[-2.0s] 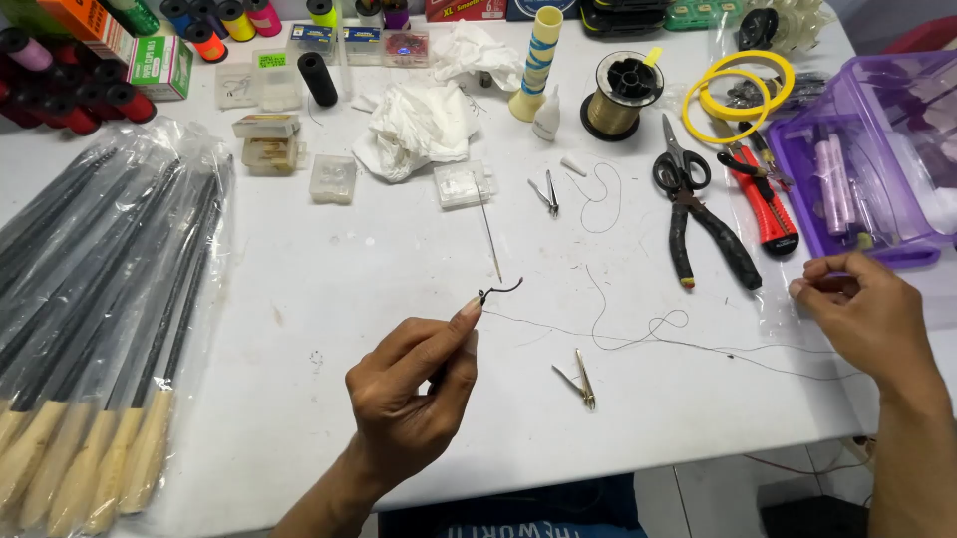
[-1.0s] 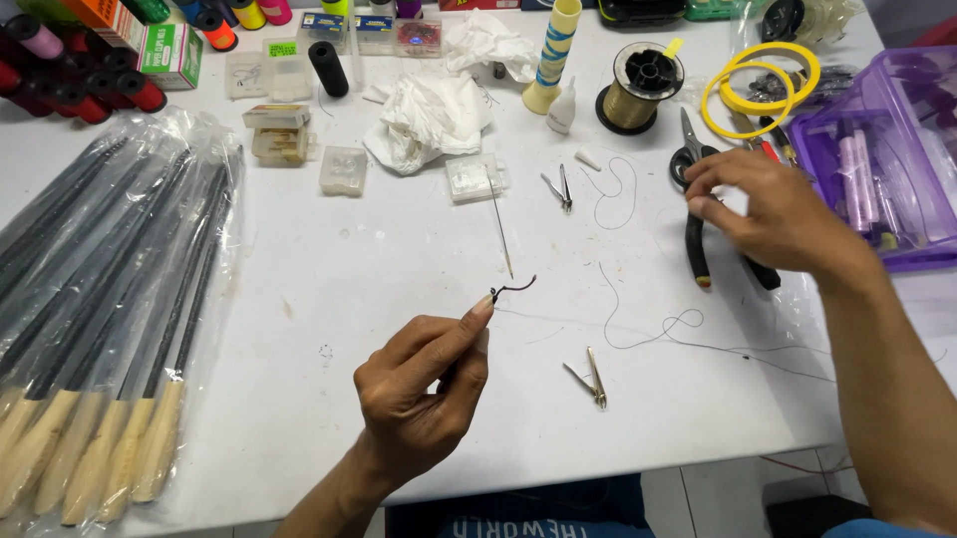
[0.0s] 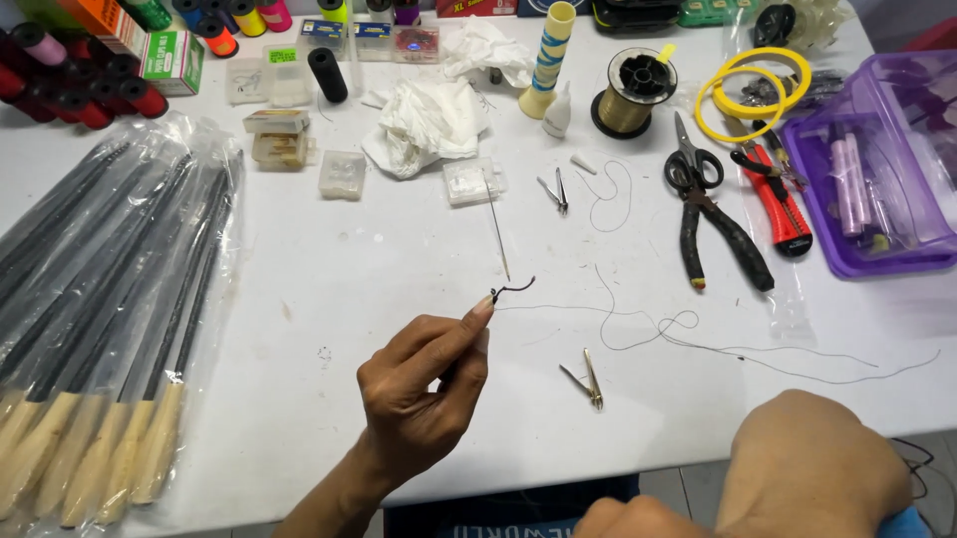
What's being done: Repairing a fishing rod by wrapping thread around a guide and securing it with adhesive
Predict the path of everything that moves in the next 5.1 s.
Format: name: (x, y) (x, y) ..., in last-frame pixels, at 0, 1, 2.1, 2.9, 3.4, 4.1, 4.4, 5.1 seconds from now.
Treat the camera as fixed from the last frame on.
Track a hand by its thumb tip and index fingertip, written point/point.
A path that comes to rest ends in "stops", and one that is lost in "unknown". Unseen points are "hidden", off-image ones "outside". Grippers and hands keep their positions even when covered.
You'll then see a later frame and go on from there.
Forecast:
thin black fishing rod tip with guide: (495, 297) (496, 301) (518, 317) (529, 328) (525, 320) (527, 329) stops
thin dark wrapping thread: (598, 309) (616, 312) (560, 318) (532, 342) (540, 325) (528, 346) (536, 351) (550, 354)
left hand: (476, 334)/(483, 308) (479, 336)/(487, 310) (492, 355)/(501, 329) (549, 394)/(513, 335) (500, 354)/(510, 329) (498, 361)/(512, 338) stops
right hand: (510, 321)/(521, 331) (500, 264)/(505, 262) (586, 297)/(588, 287) (541, 361)/(533, 356) (550, 323)/(558, 316) (521, 310)/(531, 306) (529, 305)/(536, 303) (570, 343)/(578, 349)

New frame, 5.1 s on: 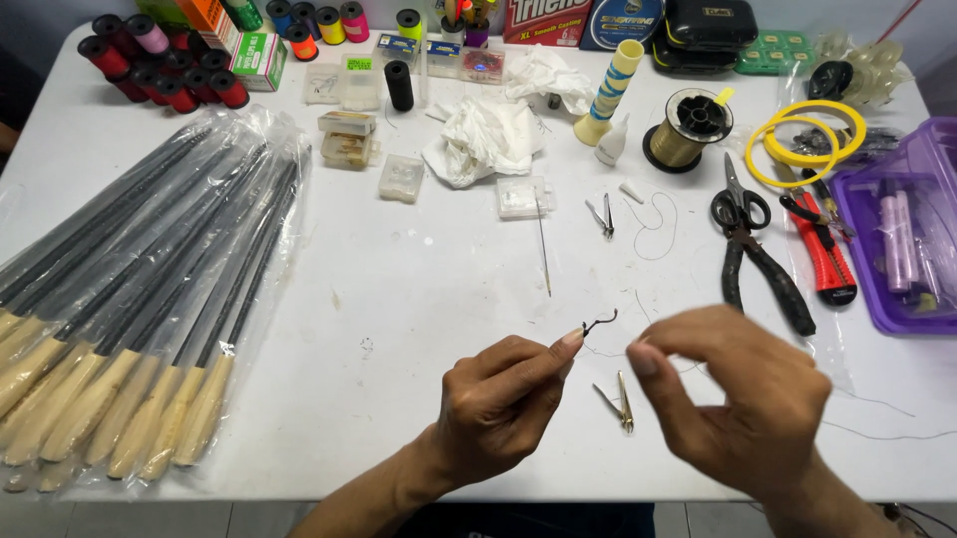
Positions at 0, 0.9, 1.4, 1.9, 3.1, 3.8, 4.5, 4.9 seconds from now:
thin dark wrapping thread: (616, 354) (594, 338) (587, 342) (605, 346) stops
left hand: (556, 361)/(571, 338) (558, 355)/(569, 326) (557, 350)/(565, 324) (560, 360)/(575, 323) (571, 363)/(575, 370) (577, 368)/(570, 369) (573, 363)/(572, 334) (563, 361)/(574, 334)
right hand: (637, 345)/(643, 352) (605, 363)/(575, 327) (611, 360)/(596, 356) (618, 355)/(598, 314) stops

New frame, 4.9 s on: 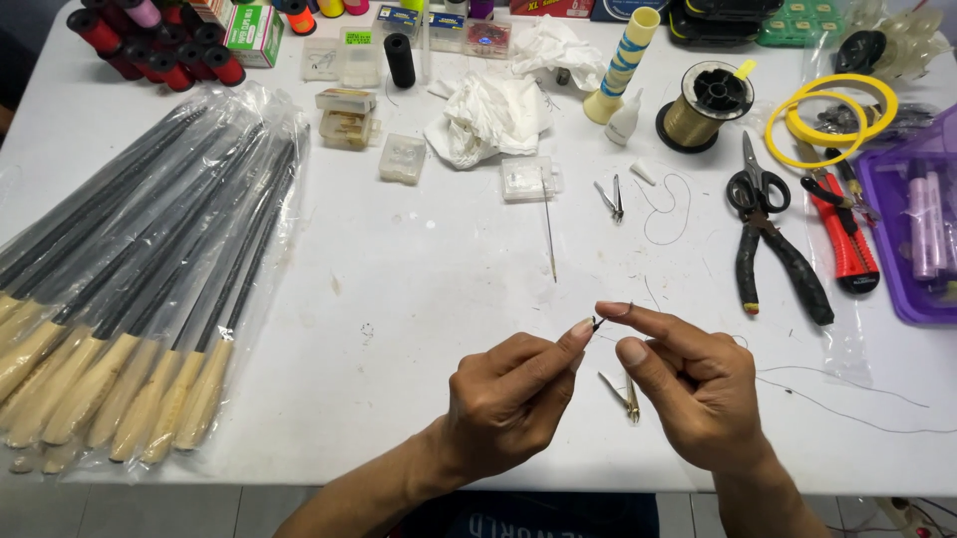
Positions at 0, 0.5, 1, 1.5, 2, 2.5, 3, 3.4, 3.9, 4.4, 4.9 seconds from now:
thin black fishing rod tip with guide: (595, 326) (592, 322) (592, 322) (584, 318) (579, 317) (575, 313) (588, 320) stops
thin dark wrapping thread: (612, 339) (622, 350) (635, 354) (637, 353) (673, 365) (717, 363) (665, 335) (605, 340) (604, 347) (613, 351) (618, 351)
left hand: (567, 355)/(578, 328) (558, 352)/(579, 326) (558, 350)/(581, 327) (553, 345)/(572, 323) (552, 345)/(570, 324) (546, 343)/(564, 321) (559, 348)/(577, 323) (566, 353)/(578, 327) stops
right hand: (626, 349)/(607, 306) (661, 331)/(640, 253) (661, 302)/(660, 316) (666, 369)/(659, 376) (737, 411)/(733, 414) (899, 423)/(886, 423) (651, 377)/(652, 292) (628, 353)/(617, 354) (619, 368)/(611, 358) (634, 374)/(622, 366) (646, 378)/(632, 362)

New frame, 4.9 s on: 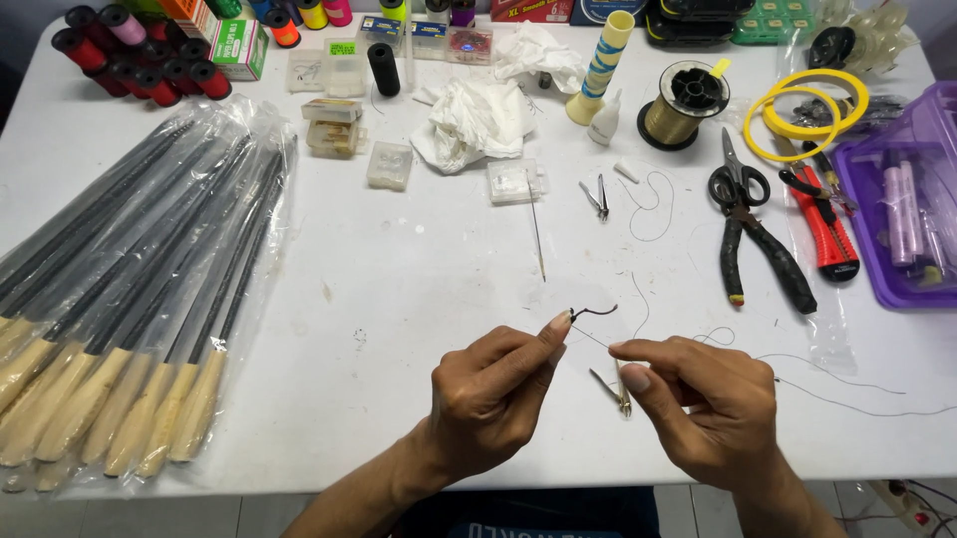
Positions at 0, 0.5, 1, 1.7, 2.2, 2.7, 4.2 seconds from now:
thin black fishing rod tip with guide: (573, 318) (573, 325) (566, 341) (569, 337) (575, 340) (574, 343) (578, 319)
thin dark wrapping thread: (601, 344) (618, 352) (616, 353) (620, 356) (623, 351) (624, 354) (604, 346)
left hand: (553, 349)/(560, 319) (551, 358)/(565, 327) (565, 361)/(557, 360) (562, 355)/(561, 341) (565, 358)/(566, 339) (567, 358)/(561, 334) (556, 345)/(565, 321)
right hand: (629, 369)/(616, 354) (651, 367)/(647, 364) (648, 369)/(646, 365) (653, 373)/(649, 370) (656, 365)/(651, 360) (658, 370)/(654, 363) (627, 360)/(609, 301)

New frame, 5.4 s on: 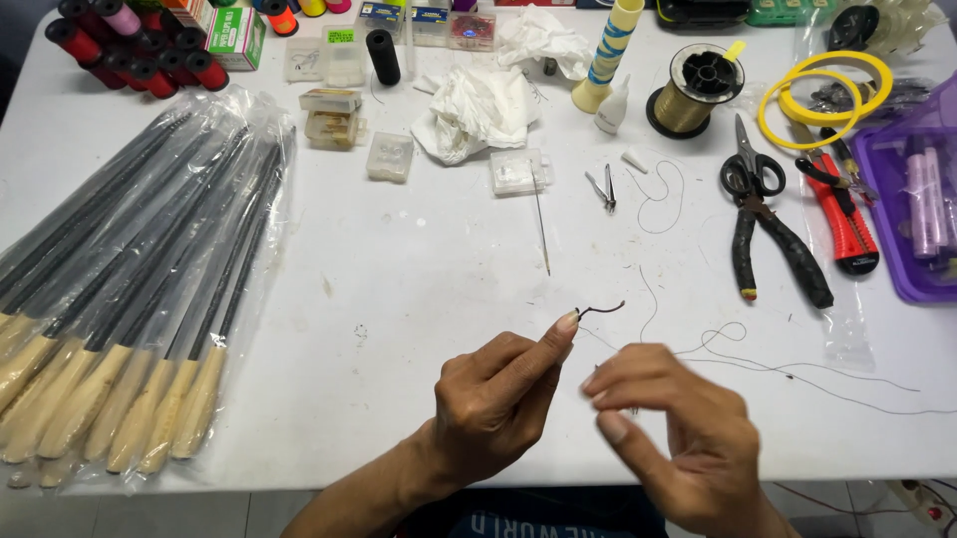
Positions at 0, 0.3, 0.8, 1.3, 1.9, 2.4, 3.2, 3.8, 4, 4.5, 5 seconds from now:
thin black fishing rod tip with guide: (580, 315) (584, 320) (591, 324) (598, 331) (596, 342) (595, 347) (594, 348) (595, 351) (595, 350) (609, 341) (608, 337)
thin dark wrapping thread: (607, 344) (607, 335) (609, 320) (644, 317) (646, 321) (650, 322) (653, 321) (655, 320) (658, 320) (660, 318) (650, 345)
left hand: (556, 346)/(565, 322) (555, 353)/(569, 330) (566, 355)/(578, 330) (569, 359)/(582, 336) (573, 375)/(585, 340) (576, 370)/(591, 343) (582, 377)/(590, 367) (587, 378)/(594, 353) (587, 373)/(589, 354) (586, 370)/(594, 343) (579, 365)/(592, 343)
right hand: (603, 415)/(595, 406) (659, 318)/(557, 298) (621, 327)/(615, 332) (643, 350)/(641, 306) (651, 363)/(658, 311) (653, 364)/(656, 314) (647, 361)/(653, 313) (648, 361)/(657, 311) (647, 360)/(657, 309) (647, 357)/(659, 309) (711, 362)/(676, 336)

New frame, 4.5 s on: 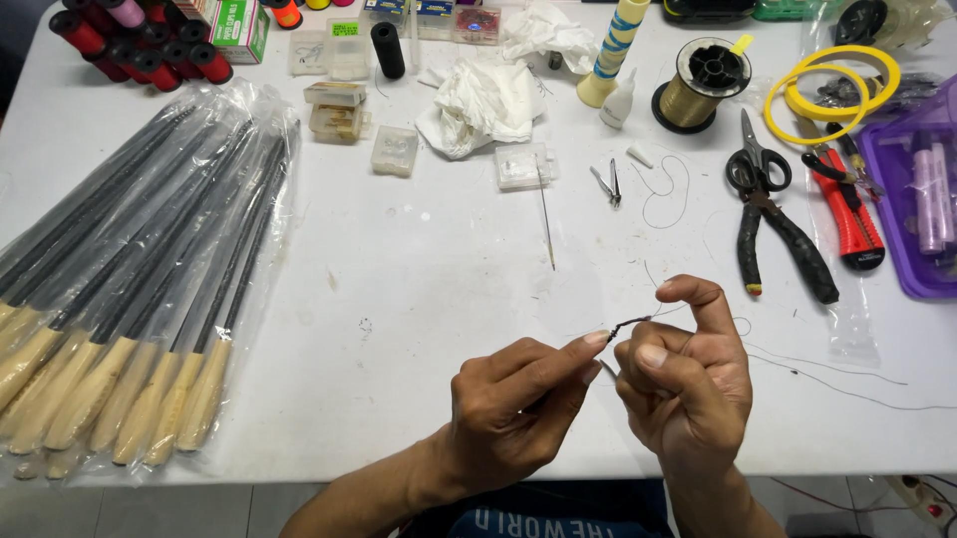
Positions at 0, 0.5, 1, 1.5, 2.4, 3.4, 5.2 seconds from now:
thin black fishing rod tip with guide: (612, 335) (610, 331) (605, 327) (605, 333) (607, 327) (605, 323) (593, 320)
thin dark wrapping thread: (662, 312) (653, 338) (646, 313) (630, 327) (608, 295) (633, 337) (733, 330)
left hand: (588, 365)/(597, 337) (581, 360)/(595, 337) (577, 357)/(588, 331) (583, 361)/(596, 334) (580, 357)/(595, 332) (573, 352)/(589, 330) (568, 354)/(582, 329)
right hand: (650, 352)/(661, 304) (714, 356)/(679, 329) (699, 261)/(668, 280) (691, 313)/(639, 310) (628, 260)/(585, 270) (719, 318)/(673, 333) outside

